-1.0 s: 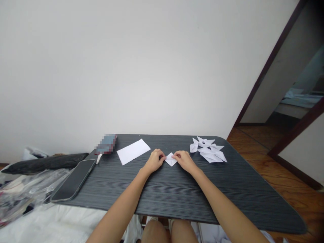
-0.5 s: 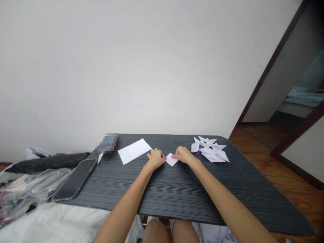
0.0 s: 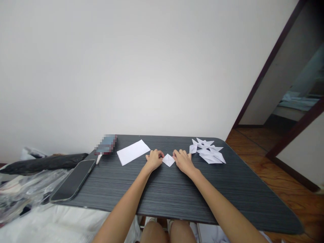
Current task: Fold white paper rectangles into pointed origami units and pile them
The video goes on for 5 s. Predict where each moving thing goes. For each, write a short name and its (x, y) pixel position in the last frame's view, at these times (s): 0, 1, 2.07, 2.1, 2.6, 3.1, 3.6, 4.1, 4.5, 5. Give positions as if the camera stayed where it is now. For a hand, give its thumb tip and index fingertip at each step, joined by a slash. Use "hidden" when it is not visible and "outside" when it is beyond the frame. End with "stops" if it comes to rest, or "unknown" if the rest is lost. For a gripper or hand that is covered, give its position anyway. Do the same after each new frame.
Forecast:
white origami boat: (169, 160) (169, 158) (169, 158) (169, 159) (170, 158) (171, 158) (171, 156) (170, 154) stops
left hand: (161, 158)/(164, 158) (166, 159)/(168, 161) (165, 159)/(166, 158) (166, 159)/(167, 158) (165, 160)/(168, 163) (170, 157)/(170, 157) (171, 158)/(169, 159) (170, 156)/(170, 158) (169, 154)/(169, 156) (168, 152)/(167, 149)
right hand: (174, 156)/(174, 157) (174, 159)/(172, 163) (172, 158)/(173, 159) (172, 158)/(173, 158) (176, 157)/(173, 158) (173, 156)/(176, 154) (173, 156)/(175, 154) (171, 155)/(172, 152) (170, 154)/(169, 156) (171, 151)/(169, 150)

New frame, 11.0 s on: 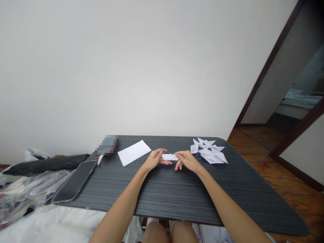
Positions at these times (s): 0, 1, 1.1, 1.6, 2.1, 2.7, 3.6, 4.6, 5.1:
white origami boat: (170, 157) (188, 146) (192, 150) (199, 157) stops
white paper sheet: (134, 153) (134, 153) (132, 153) (134, 155) (137, 146) (159, 150) (162, 150) (143, 149) (147, 153)
left hand: (165, 151)/(168, 152) (152, 151)/(145, 143) (151, 151)/(145, 145) (152, 151)/(150, 146) (142, 143)/(143, 142) (167, 157)/(170, 149) (168, 157)/(168, 149) (154, 150)/(151, 140) (147, 155)/(151, 144)
right hand: (174, 154)/(170, 156) (195, 145)/(192, 141) (200, 146)/(195, 140) (213, 144)/(209, 137) (190, 149)/(183, 143) (168, 154)/(167, 149) (171, 154)/(168, 149) (153, 152)/(151, 154) (157, 153)/(155, 156)

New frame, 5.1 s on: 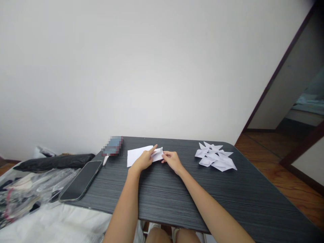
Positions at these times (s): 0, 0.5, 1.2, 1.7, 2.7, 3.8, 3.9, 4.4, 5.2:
white paper sheet: (154, 155) (146, 149) (164, 148) (166, 149) (117, 137) (126, 137) (128, 137) (132, 137) (148, 141)
white paper half-sheet: hidden hidden hidden hidden (148, 154) (143, 154) (143, 154) (143, 157) (139, 157)
left hand: (153, 156)/(157, 146) (131, 142)/(132, 139) (146, 141)/(148, 144) (145, 142)/(146, 148) (112, 147)/(114, 145) (117, 143)/(119, 143) (118, 143)/(120, 143) (121, 142)/(124, 140) (138, 141)/(140, 139)
right hand: (163, 155)/(160, 158) (167, 155)/(165, 158) (179, 143)/(177, 143) (183, 142)/(180, 142) (158, 151)/(154, 148) (152, 154)/(147, 143) (155, 154)/(149, 142) (156, 158)/(147, 146) (171, 142)/(170, 146)

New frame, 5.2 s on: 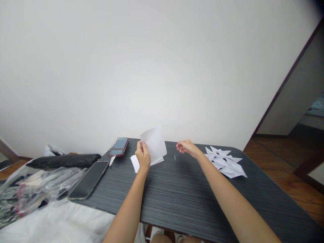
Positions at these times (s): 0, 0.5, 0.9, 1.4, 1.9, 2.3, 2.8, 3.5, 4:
white paper sheet: (153, 144) (163, 149) (175, 150) (178, 154) (178, 156) (177, 152) (180, 159) stops
left hand: (144, 143)/(146, 142) (154, 144)/(156, 145) (168, 142)/(168, 143) (169, 149)/(171, 146) (172, 151)/(173, 147) (174, 153)/(177, 152) (176, 151)/(177, 149) (177, 151)/(178, 151) (174, 149)/(176, 150)
right hand: (176, 145)/(175, 149) (179, 139)/(176, 137) (181, 150)/(177, 152) (187, 151)/(183, 149) (188, 150)/(183, 148) (188, 151)/(184, 149) (184, 153)/(183, 155) (183, 154)/(182, 157) (185, 150)/(184, 149)

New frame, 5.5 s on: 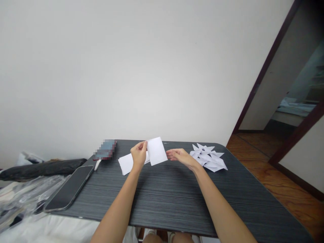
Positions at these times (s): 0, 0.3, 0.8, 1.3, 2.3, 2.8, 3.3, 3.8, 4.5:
white paper sheet: (157, 151) (158, 151) (160, 159) (165, 155) (169, 156) (170, 156) (170, 157) (168, 159) (172, 165)
left hand: (146, 143)/(147, 142) (148, 143)/(147, 138) (153, 148)/(155, 151) (161, 151)/(163, 151) (162, 149)/(165, 148) (163, 150)/(165, 150) (165, 152)/(166, 148) (164, 155)/(164, 145) (169, 159)/(171, 158)
right hand: (169, 152)/(166, 155) (166, 154)/(166, 159) (170, 153)/(169, 157) (170, 147)/(169, 145) (170, 155)/(163, 149) (171, 156)/(164, 152) (171, 155)/(164, 154) (177, 152)/(168, 149) (166, 156)/(165, 157)

